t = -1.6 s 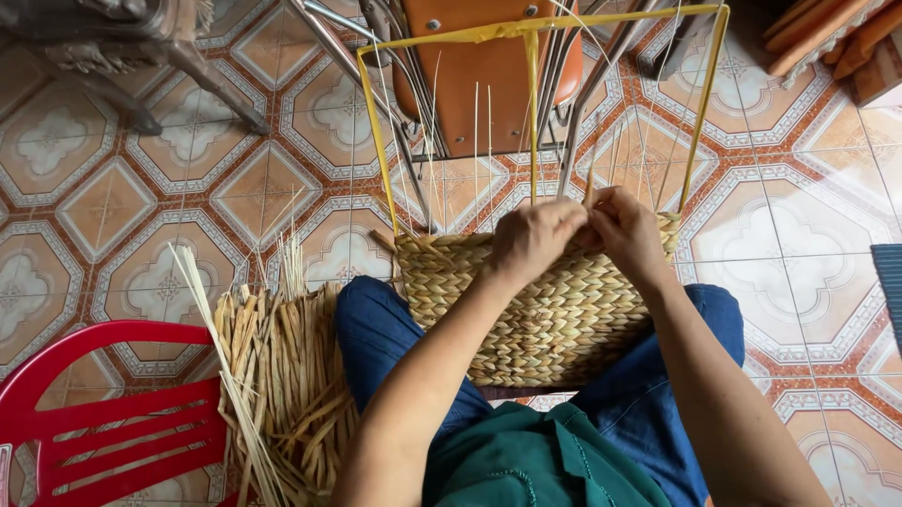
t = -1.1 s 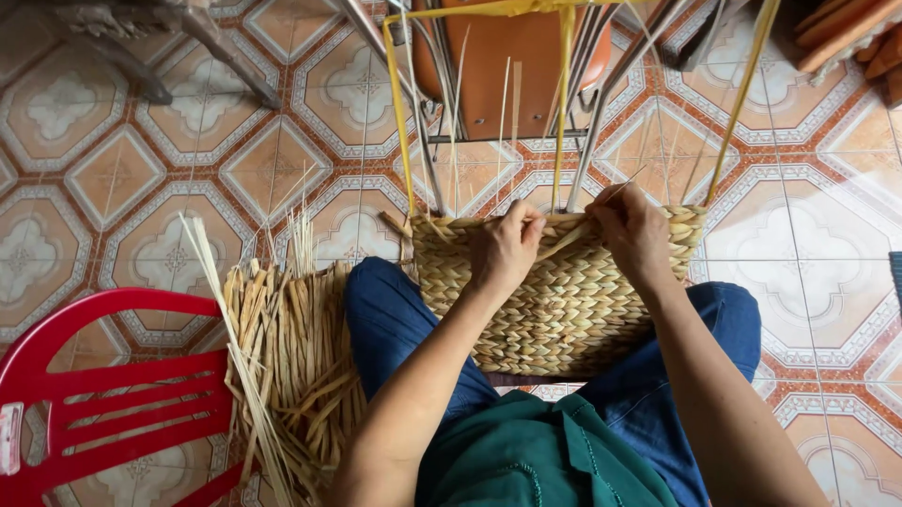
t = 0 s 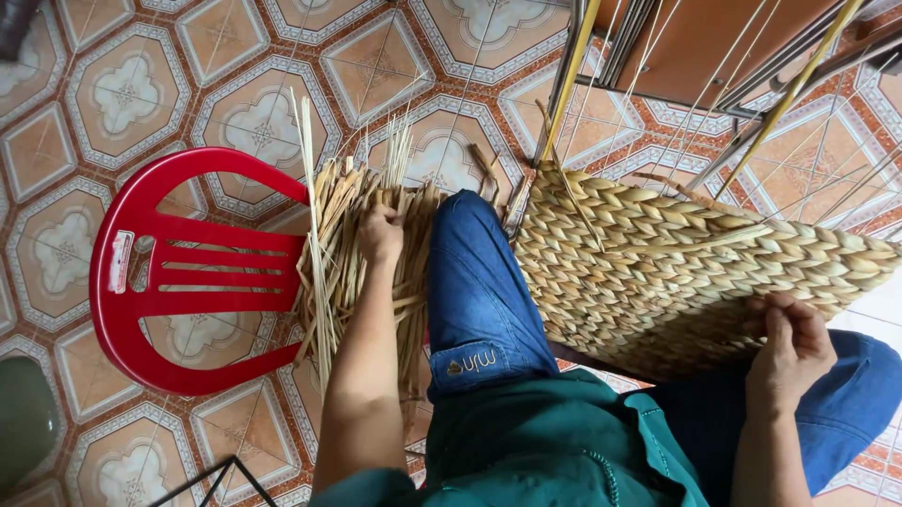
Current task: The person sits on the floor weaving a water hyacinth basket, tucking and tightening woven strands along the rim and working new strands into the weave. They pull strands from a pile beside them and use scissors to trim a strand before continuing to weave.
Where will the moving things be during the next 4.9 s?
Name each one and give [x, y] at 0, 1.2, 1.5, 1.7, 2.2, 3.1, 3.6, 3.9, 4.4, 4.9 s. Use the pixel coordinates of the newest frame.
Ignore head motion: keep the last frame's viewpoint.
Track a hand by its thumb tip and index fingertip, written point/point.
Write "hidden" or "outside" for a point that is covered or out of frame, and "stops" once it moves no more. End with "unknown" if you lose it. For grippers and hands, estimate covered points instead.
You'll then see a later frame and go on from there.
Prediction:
woven basket panel on yellow frame: [668, 268] [678, 284] [677, 287] [679, 289] [678, 291] [675, 282] [680, 291] [676, 280] stops
dried water hyacinth strand: hidden [575, 193] [611, 225] [611, 228] [612, 224] [551, 198] [579, 248] [681, 235] [584, 204] [734, 64]
left hand: [399, 218]/[393, 216] [759, 256]/[790, 228] [772, 229]/[774, 214] [770, 227]/[766, 224] [757, 232]/[765, 214] [789, 219]/[767, 205] [765, 255]/[759, 254] [670, 194]/[677, 187] [690, 200]/[713, 184] [778, 228]/[757, 220]
right hand: [775, 308]/[771, 301] [785, 225]/[814, 201] [789, 237]/[797, 238] [786, 260]/[797, 261] [797, 218]/[803, 216] [743, 211]/[750, 205] [752, 203]/[752, 196] [739, 218]/[741, 211] [770, 203]/[766, 197] [725, 202]/[746, 197]

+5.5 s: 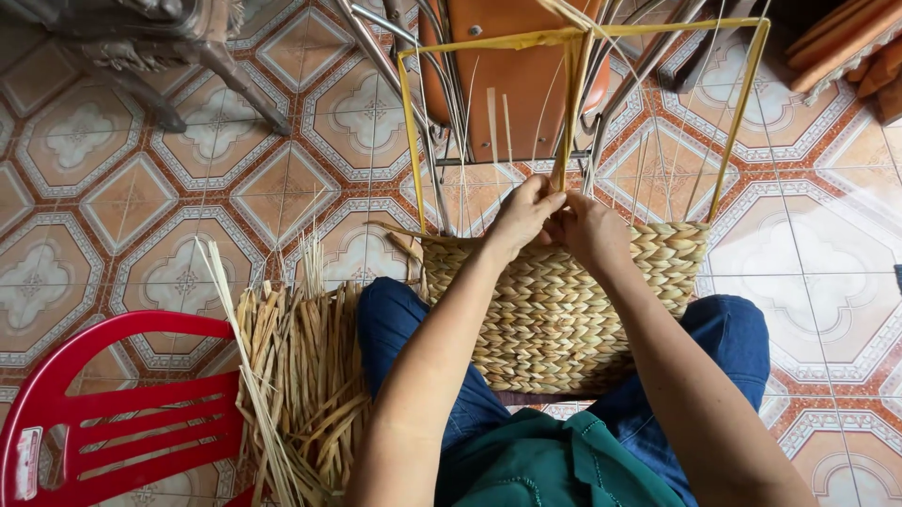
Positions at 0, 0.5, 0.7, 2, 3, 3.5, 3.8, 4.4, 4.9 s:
dried water hyacinth strand: [575, 92] [510, 140] [452, 164] [491, 151] [418, 314] [410, 205] [469, 122] [404, 247] [381, 285]
left hand: [562, 194]/[563, 194] [525, 236]/[530, 233] [476, 245]/[465, 239] [540, 230]/[531, 233] [531, 267]/[511, 227] [527, 224]/[508, 224] [524, 207]/[527, 210] [482, 236]/[481, 230] [487, 248]/[483, 241]
right hand: [558, 208]/[564, 205] [562, 221]/[562, 208] [569, 222]/[564, 207] [548, 223]/[547, 212] [546, 216]/[551, 215] [523, 230]/[526, 222] [538, 224]/[539, 219] [526, 226]/[524, 223] [514, 240]/[513, 219]

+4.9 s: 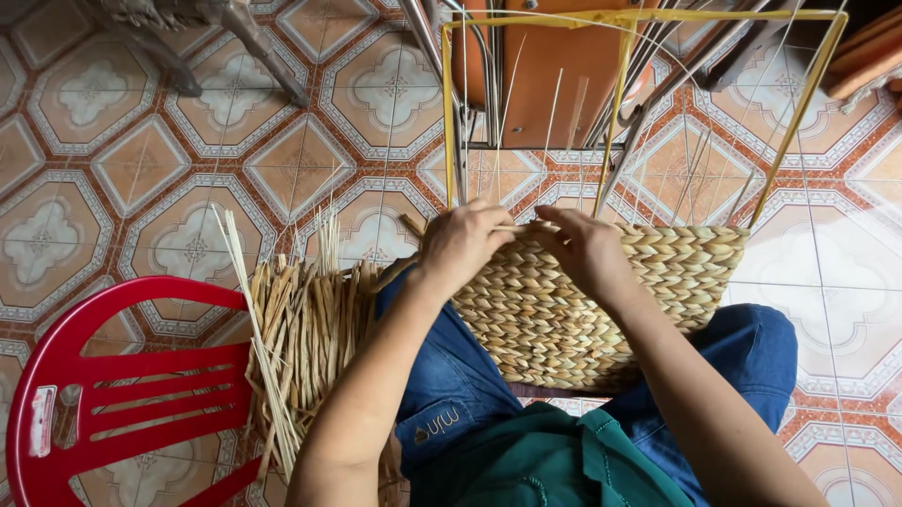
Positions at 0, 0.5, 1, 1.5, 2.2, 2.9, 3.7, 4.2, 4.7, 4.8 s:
dried water hyacinth strand: [402, 268] [415, 298] [520, 246] [463, 294] [461, 299] [462, 299] [466, 295] [450, 304] [526, 257] [527, 259]
dried water hyacinth strand: hidden hidden hidden hidden hidden hidden [292, 315] [28, 398] [381, 278] [382, 278]
left hand: [512, 238]/[509, 230] [543, 207]/[548, 193] [512, 227]/[503, 225] [416, 224]/[414, 212] [355, 272]/[351, 276] [350, 314]/[341, 315] [208, 258]/[209, 249] [149, 255]/[96, 234] [535, 238]/[538, 232] [536, 234]/[538, 227]
right hand: [543, 233]/[543, 210] [552, 217]/[553, 208] [543, 218]/[535, 216] [558, 217]/[555, 196] [560, 220]/[551, 210] [561, 219]/[553, 208] [562, 220]/[553, 209] [554, 220]/[550, 201] [559, 234]/[563, 233] [564, 238]/[568, 237]

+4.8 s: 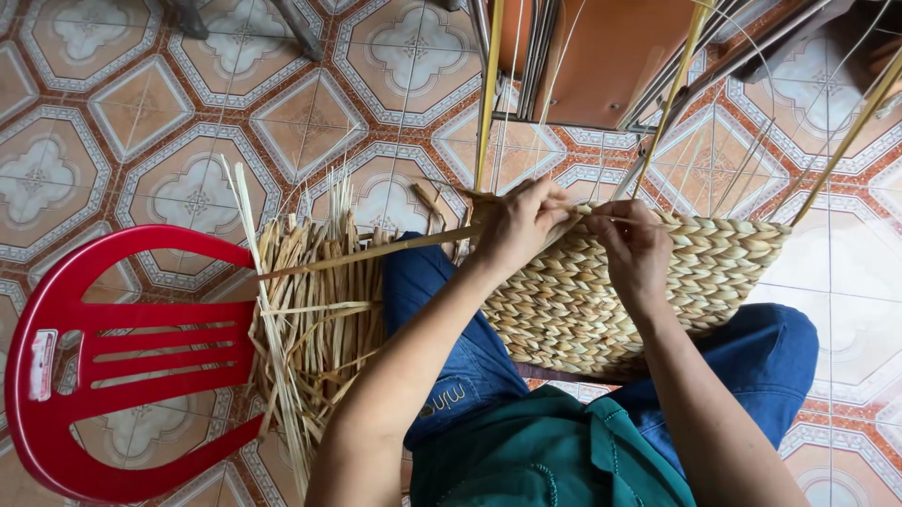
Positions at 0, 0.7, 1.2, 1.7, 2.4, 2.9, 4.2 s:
dried water hyacinth strand: [552, 237] [508, 283] [508, 206] [531, 149] [517, 196] [447, 213] [407, 260]
dried water hyacinth strand: [402, 245] [398, 241] [360, 255] [381, 256] [358, 349] [424, 288] [362, 382]
left hand: [564, 212]/[567, 205] [570, 210]/[561, 206] [505, 224]/[513, 206] [593, 237]/[589, 211] [524, 198]/[516, 171] [401, 235]/[394, 242] [493, 226]/[480, 220]
right hand: [593, 218]/[598, 218] [586, 193]/[593, 194] [566, 196]/[569, 184] [574, 192]/[565, 183] [552, 196]/[547, 192] [553, 196]/[558, 194] [758, 280]/[757, 270]

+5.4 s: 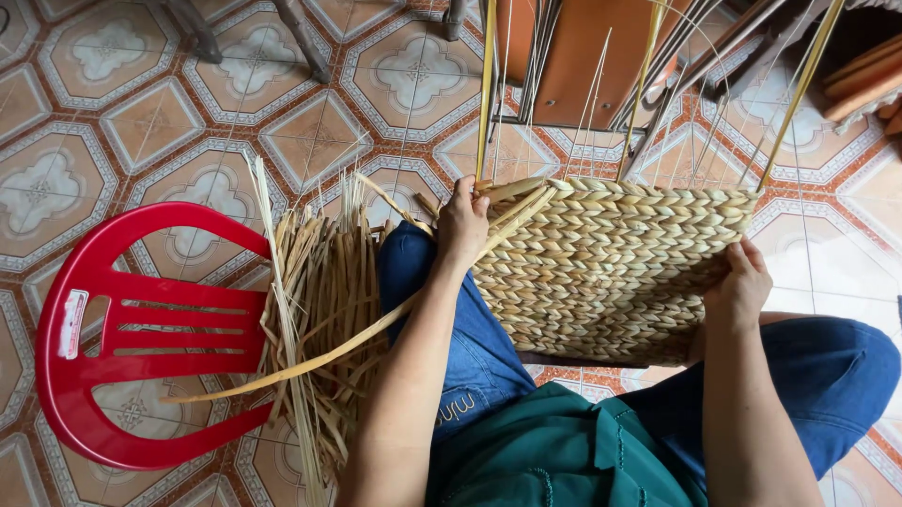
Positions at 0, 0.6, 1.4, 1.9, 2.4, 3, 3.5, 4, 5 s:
woven basket panel on yellow frame: [609, 261] [610, 266] [610, 255] [622, 264] [625, 260] [613, 256] [609, 236] [609, 236] [602, 256]
dried water hyacinth strand: [416, 223] [408, 217] [397, 205] [403, 202] [407, 213] [402, 218] [436, 231] [436, 231] [485, 180]
dried water hyacinth strand: [374, 331] [382, 310] [400, 284] [453, 248] [452, 256] [451, 256] [416, 252] stops
black-handled scissors: hidden hidden hidden hidden hidden hidden [783, 279] [535, 230] [537, 141]
left hand: [486, 199]/[474, 180] [484, 196]/[474, 182] [478, 191]/[473, 177] [486, 191]/[482, 176] [481, 192]/[478, 182] [475, 190]/[470, 180] [584, 224]/[578, 188] [559, 214]/[562, 223] [481, 185]/[464, 193]
right hand: [736, 243]/[735, 230] [745, 243]/[723, 229] [705, 220]/[686, 216] [669, 195]/[659, 182] [667, 218]/[661, 192] unknown

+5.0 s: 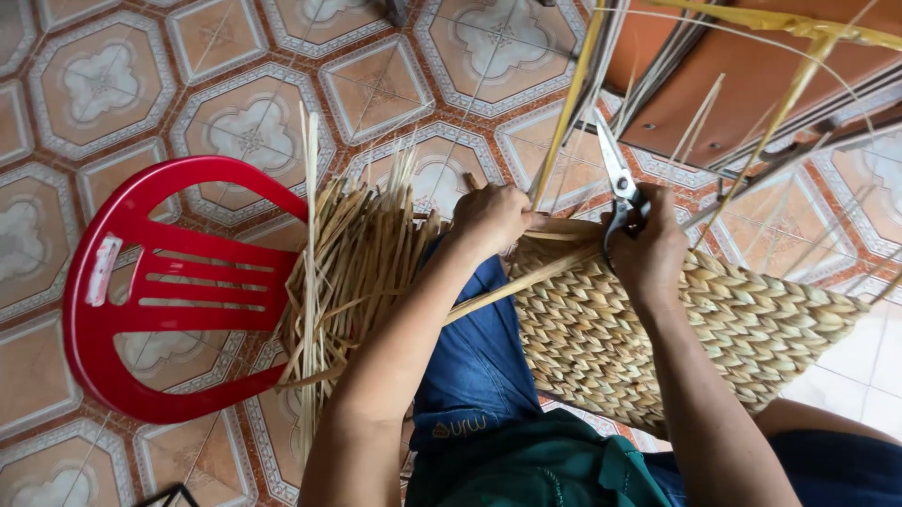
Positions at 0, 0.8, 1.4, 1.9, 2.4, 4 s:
dried water hyacinth strand: [550, 228] [524, 222] stops
black-handled scissors: [622, 190] [687, 219] [742, 237] [740, 262] [780, 331] [734, 193]
bunch of thin pale strips: [310, 261] [317, 220] [289, 184] [120, 215] [320, 45] [638, 112]
left hand: [542, 219]/[521, 221] [320, 214]/[317, 217] outside/[225, 26] outside [560, 254]/[564, 257] [628, 276]/[643, 269]
right hand: [608, 213]/[637, 197] [646, 230]/[675, 212] [688, 249]/[716, 240] [688, 268]/[716, 262] [714, 308]/[770, 295] [671, 224]/[698, 186]

